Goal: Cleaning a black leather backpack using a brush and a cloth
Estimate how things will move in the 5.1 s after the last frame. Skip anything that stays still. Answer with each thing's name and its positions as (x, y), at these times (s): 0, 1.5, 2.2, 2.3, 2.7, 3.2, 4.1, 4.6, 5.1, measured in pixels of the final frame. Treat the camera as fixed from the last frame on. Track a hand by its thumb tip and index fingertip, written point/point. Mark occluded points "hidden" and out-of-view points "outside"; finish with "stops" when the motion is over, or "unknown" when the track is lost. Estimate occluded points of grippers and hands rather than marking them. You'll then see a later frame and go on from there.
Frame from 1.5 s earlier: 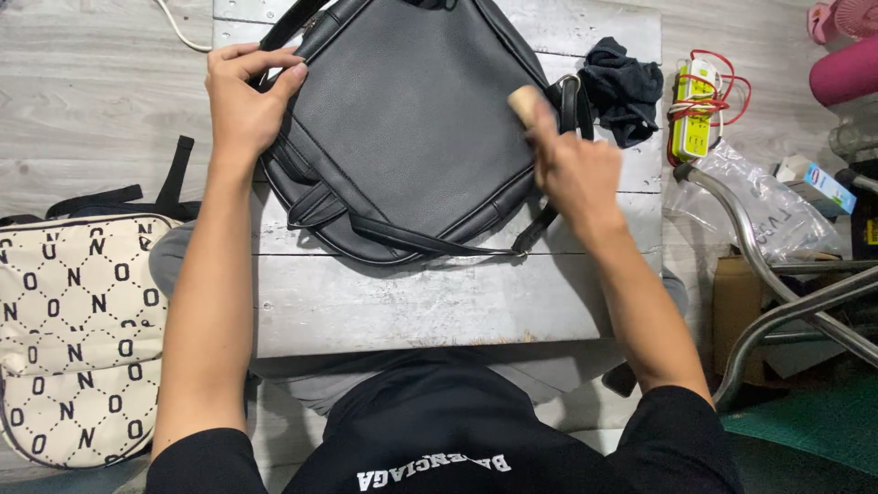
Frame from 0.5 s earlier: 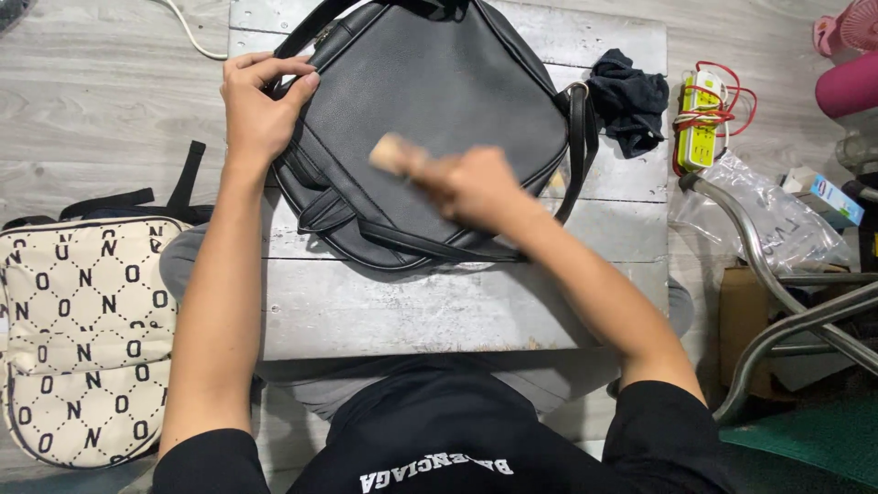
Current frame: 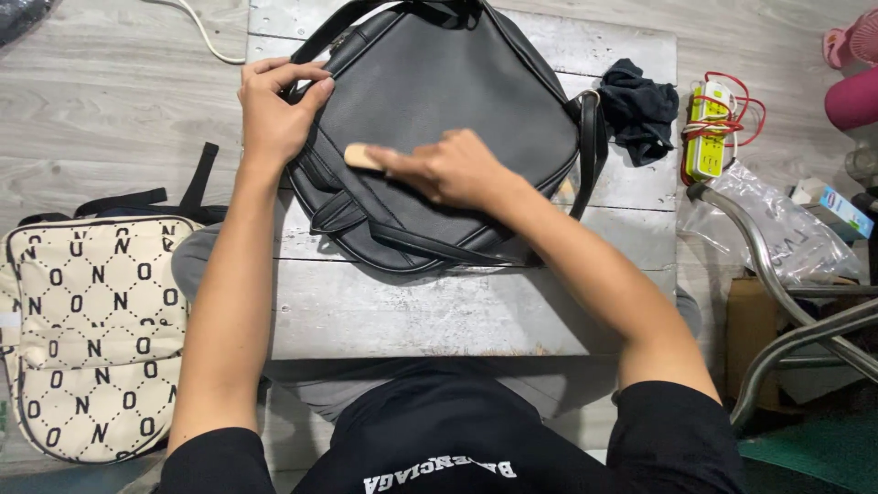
wooden cleaning brush: (390, 163) (435, 71) (464, 99) (422, 145) (431, 137) (394, 202) (642, 220) (614, 223) (614, 223)
dark cloth: (639, 110) (639, 110) (639, 110) (639, 110) (639, 110) (639, 110) (639, 110) (632, 91) (501, 156)
right hand: (392, 174)/(368, 146) (448, 91)/(438, 39) (487, 106)/(472, 63) (425, 158)/(402, 130) (437, 144)/(420, 117) (417, 212)/(384, 180) (620, 228)/(636, 205) (622, 102)/(648, 57) (498, 151)/(509, 133)

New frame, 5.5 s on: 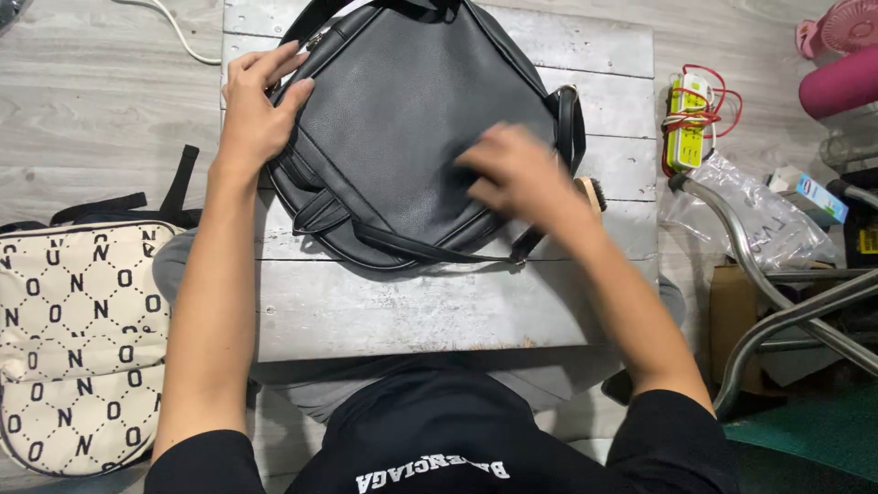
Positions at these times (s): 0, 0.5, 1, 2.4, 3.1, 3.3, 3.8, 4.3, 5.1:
dark cloth: (480, 172) (448, 119) (435, 87) (322, 73) (327, 115) (371, 52) (396, 196) (443, 220) (621, 93)
left hand: (308, 91)/(296, 49) (306, 90)/(306, 57) (305, 90)/(305, 59) (292, 81)/(301, 60) (284, 82)/(304, 62) (287, 75)/(304, 60) (301, 80)/(306, 60) (296, 79)/(303, 59) (306, 83)/(304, 56)
right hand: (471, 188)/(459, 161) (451, 128)/(440, 111) (456, 100)/(436, 69) (342, 92)/(334, 55) (358, 124)/(341, 98) (396, 72)/(382, 46) (419, 203)/(397, 185) (472, 239)/(445, 220) (622, 133)/(658, 82)

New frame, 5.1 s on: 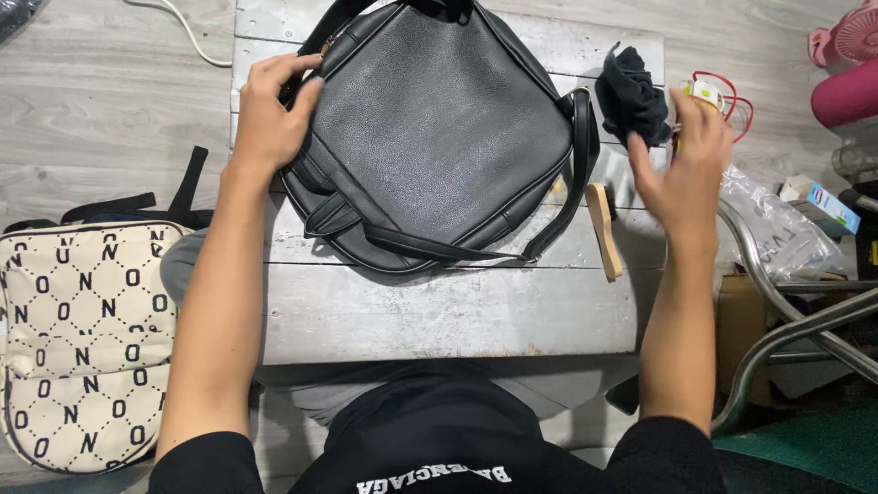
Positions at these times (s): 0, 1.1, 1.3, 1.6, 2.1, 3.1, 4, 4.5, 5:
wooden cleaning brush: (604, 231) (487, 170) (497, 159) (519, 117) (477, 121) (389, 175) (359, 126) (395, 78) (470, 64)
left hand: (319, 88)/(318, 62) (390, 138)/(393, 88) (361, 116)/(355, 72) (350, 119)/(357, 77) (355, 117)/(358, 77) (357, 120)/(362, 79) (300, 88)/(306, 39) (289, 86)/(300, 43) (300, 83)/(300, 41)
right hand: (633, 141)/(670, 91) (471, 168)/(463, 147) (497, 169)/(470, 135) (512, 112)/(517, 83) (469, 123)/(472, 86) (386, 176)/(371, 152) (361, 124)/(334, 102) (406, 87)/(365, 58) (464, 59)/(467, 20)

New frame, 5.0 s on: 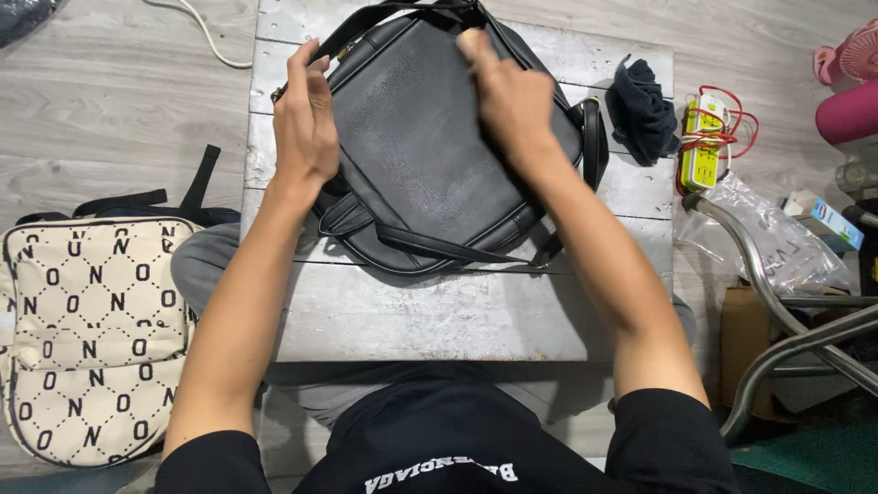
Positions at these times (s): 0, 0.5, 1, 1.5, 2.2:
wooden cleaning brush: (484, 66) (506, 80) (535, 136) (524, 187) (539, 164)
left hand: (315, 79)/(315, 38) (322, 81)/(317, 40) (333, 85)/(315, 36) (354, 89)/(327, 46) (385, 119)/(382, 81)
right hand: (475, 61)/(480, 23) (501, 79)/(509, 46) (536, 146)/(533, 103) (527, 188)/(501, 165) (540, 189)/(527, 181)

